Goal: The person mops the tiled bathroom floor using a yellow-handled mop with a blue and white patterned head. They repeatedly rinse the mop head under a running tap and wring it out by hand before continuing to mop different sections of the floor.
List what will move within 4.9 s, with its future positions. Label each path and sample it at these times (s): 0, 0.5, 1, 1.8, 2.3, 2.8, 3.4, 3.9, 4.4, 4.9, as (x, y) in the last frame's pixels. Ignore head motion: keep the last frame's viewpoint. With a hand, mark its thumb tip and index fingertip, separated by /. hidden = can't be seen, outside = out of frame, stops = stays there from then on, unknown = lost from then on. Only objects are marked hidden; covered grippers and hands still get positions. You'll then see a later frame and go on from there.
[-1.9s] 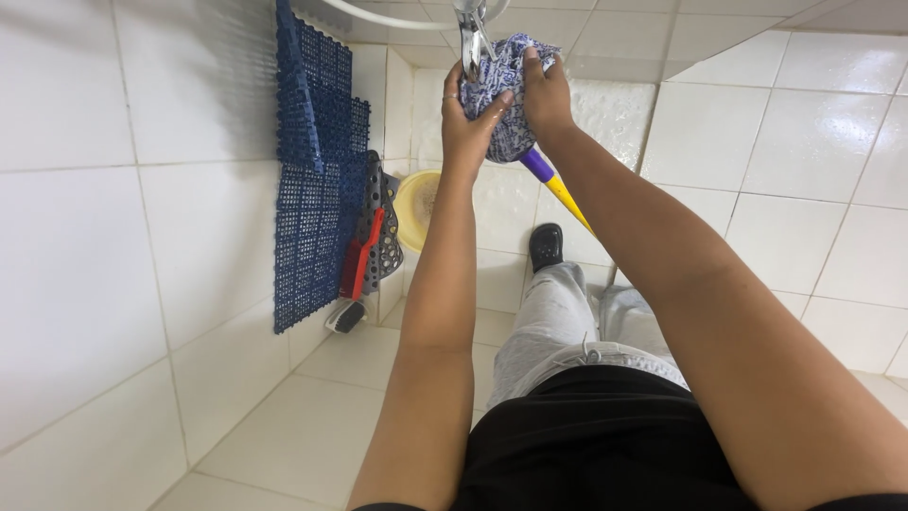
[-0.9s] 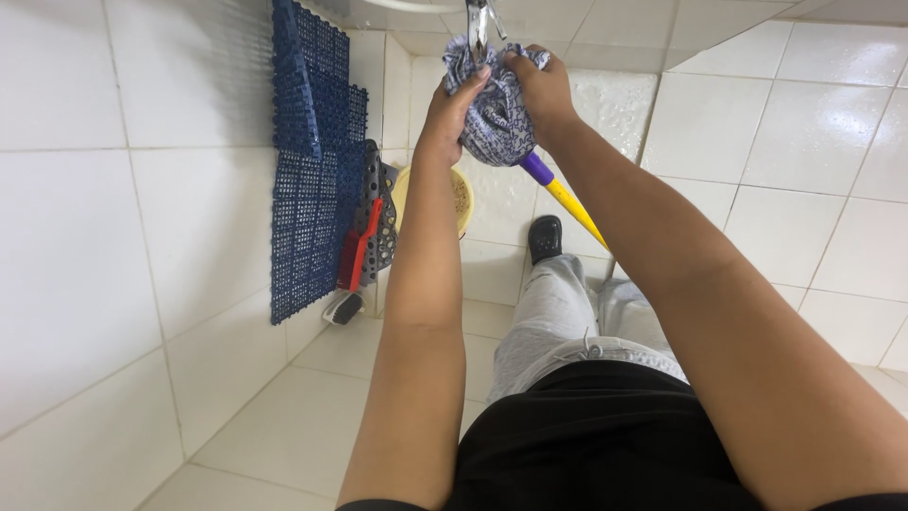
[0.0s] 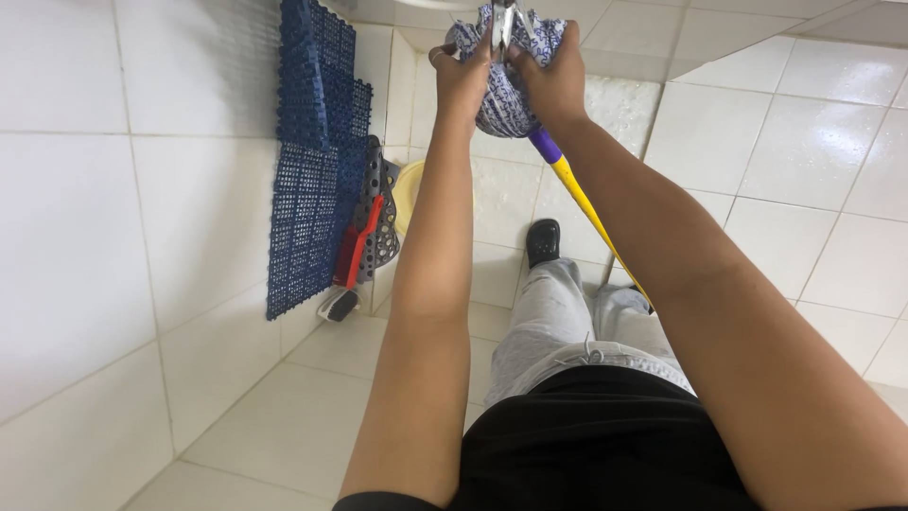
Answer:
yellow-handled mop with blue and white head: (508, 88) (515, 98) (529, 95) (522, 116) (521, 118) (515, 119) (527, 119) (514, 111) (510, 109) (496, 109)
left hand: (490, 30)/(454, 46) (519, 50)/(484, 13) (506, 45)/(504, 42) (494, 81)/(509, 77) (486, 79)/(490, 73) (503, 89)/(497, 74) (503, 64)/(499, 64) (484, 77)/(473, 71) (492, 115)/(471, 85) (454, 101)/(417, 109)
right hand: (510, 52)/(545, 31) (520, 64)/(533, 43) (541, 23)/(525, 13) (532, 59)/(521, 67) (526, 62)/(508, 77) (527, 53)/(525, 68) (539, 45)/(537, 61) (533, 4)/(545, 27) (512, 105)/(529, 45) (540, 50)/(551, 60)

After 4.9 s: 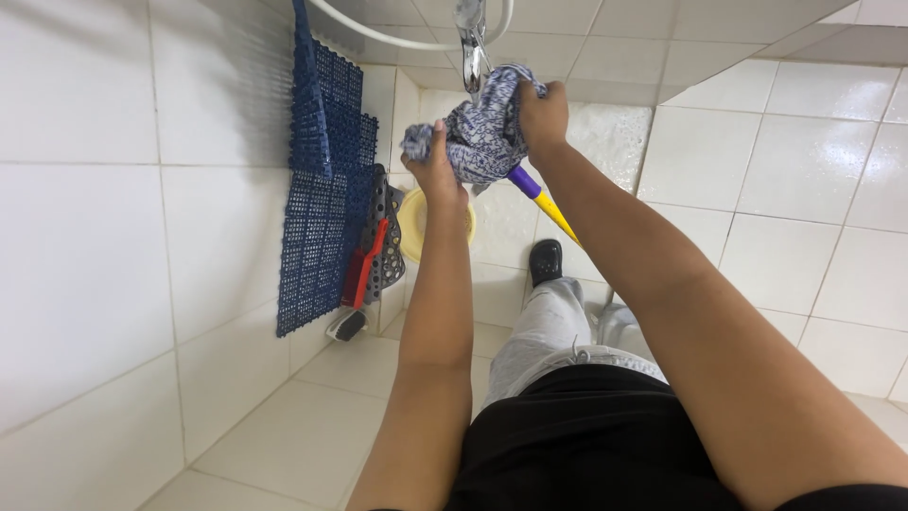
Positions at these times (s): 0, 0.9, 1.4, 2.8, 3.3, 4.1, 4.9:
yellow-handled mop with blue and white head: (482, 133) (496, 125) (521, 108) (496, 190) (486, 179) (493, 174) (487, 183)
left hand: (442, 127)/(411, 136) (478, 113)/(460, 100) (475, 120)/(456, 106) (467, 131)/(470, 139) (452, 141)/(465, 138) (450, 140)/(458, 137) (458, 135)/(467, 138)
right hand: (519, 80)/(531, 88) (512, 54)/(526, 41) (436, 44)/(436, 77) (479, 132)/(491, 146) (477, 123)/(486, 112) (500, 115)/(484, 132) (476, 122)/(486, 136)

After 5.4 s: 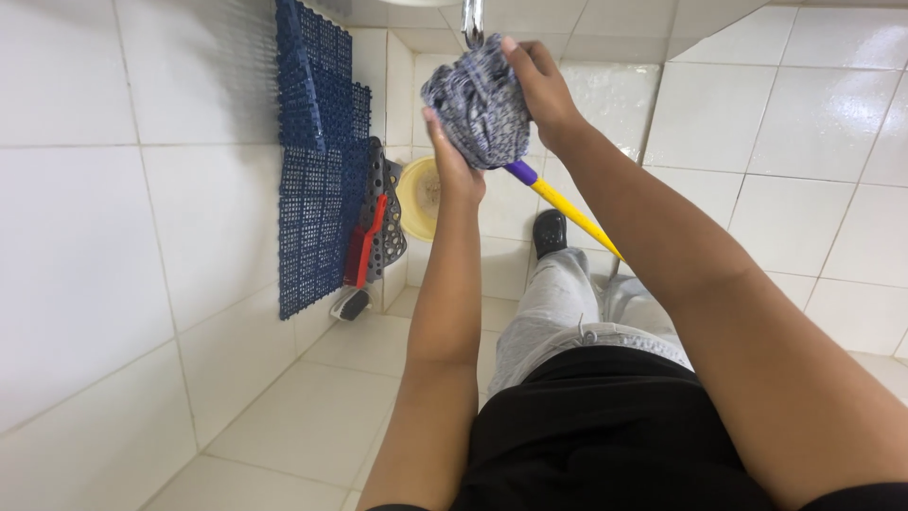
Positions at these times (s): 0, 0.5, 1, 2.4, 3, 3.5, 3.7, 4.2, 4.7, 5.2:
yellow-handled mop with blue and white head: (480, 108) (477, 112) (478, 107) (722, 128) (841, 168) (871, 158) (869, 146) outside outside outside
left hand: (429, 116)/(454, 102) (425, 109)/(455, 97) (420, 115)/(454, 103) (643, 137)/(591, 146) outside/(902, 213) outside outside outside outside outside
right hand: (506, 49)/(500, 54) (523, 75)/(497, 94) (535, 78)/(512, 96) (779, 194)/(786, 189) outside unknown

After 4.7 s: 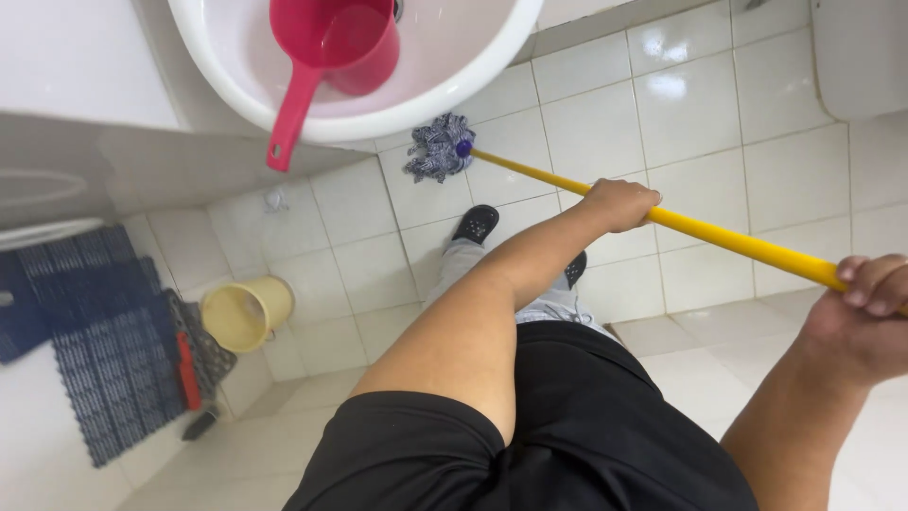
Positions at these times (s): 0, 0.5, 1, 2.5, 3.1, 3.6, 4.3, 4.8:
yellow-handled mop with blue and white head: (445, 148) (529, 120) (453, 139) (507, 156) (467, 193) (382, 274) (571, 225) (574, 219)
left hand: (646, 221)/(649, 213) (714, 205)/(717, 189) (614, 181)/(614, 168) (735, 160)/(727, 146) (721, 173)/(706, 161) (573, 220)/(560, 208) outside/(904, 174) outside/(891, 153)
right hand: outside/(888, 327) outside (826, 211)/(821, 238) outside outside (693, 245)/(712, 258) outside outside

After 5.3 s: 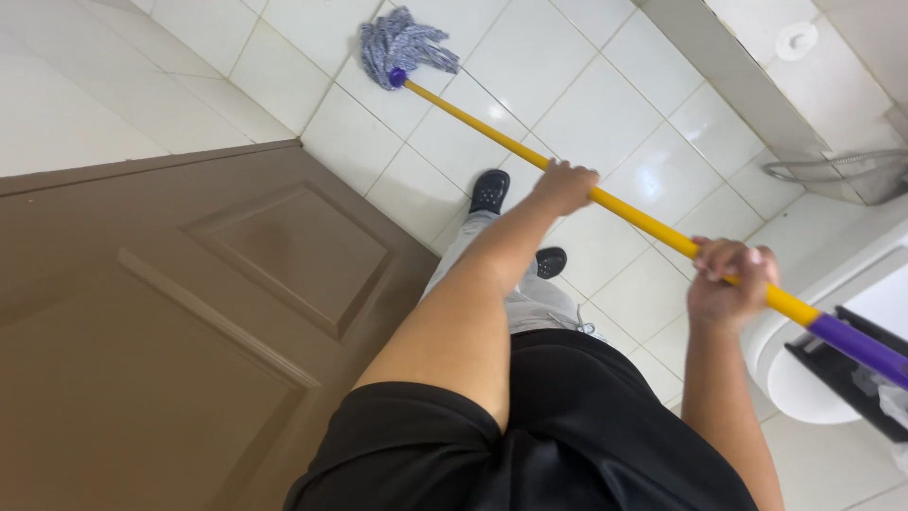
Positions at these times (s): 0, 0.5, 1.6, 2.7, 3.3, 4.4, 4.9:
yellow-handled mop with blue and white head: (399, 51) (323, 81) (530, 189) (374, 237) (466, 283) (342, 233) (551, 205)
left hand: (592, 196)/(591, 183) (541, 175)/(539, 160) (783, 296)/(777, 285) (587, 211)/(581, 195) (705, 275)/(699, 262) (544, 213)/(546, 193) (836, 301)/(843, 281)
right hand: (753, 252)/(734, 277) (666, 227)/(665, 256) outside (741, 288)/(752, 304) outside (670, 321)/(682, 333) outside

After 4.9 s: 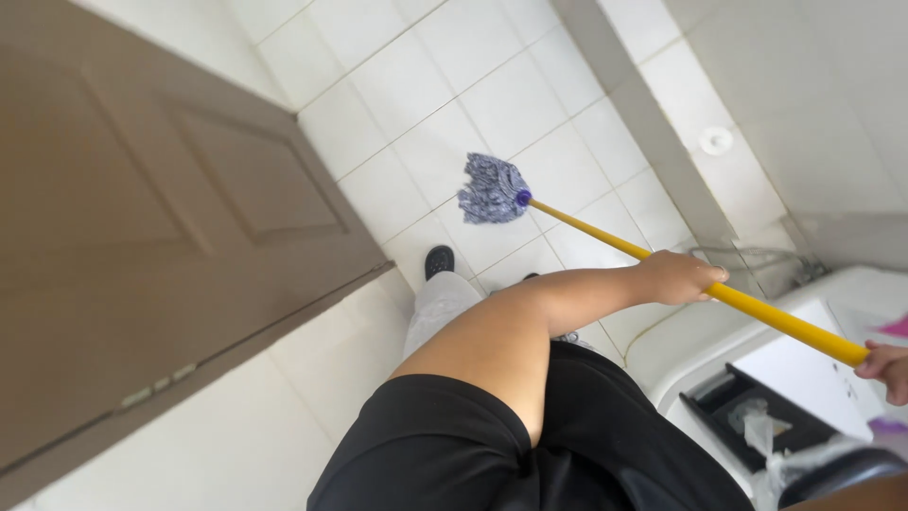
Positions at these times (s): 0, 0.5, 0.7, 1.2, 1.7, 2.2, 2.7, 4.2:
yellow-handled mop with blue and white head: (497, 190) (545, 124) (522, 54) (526, 34) (599, 153) (635, 42) (593, 86) outside
left hand: (711, 296)/(718, 282) (669, 273)/(677, 264) (611, 220)/(619, 214) (552, 228)/(560, 226) (543, 365)/(551, 361) (535, 208)/(544, 209) (479, 249)/(489, 257) (447, 96)/(457, 104)
right hand: (879, 373)/(884, 378) (823, 368)/(800, 382) (733, 286)/(714, 301) (625, 311)/(609, 323) outside/(549, 507) (560, 286)/(542, 286) (457, 337)/(427, 326) (383, 87)/(356, 93)

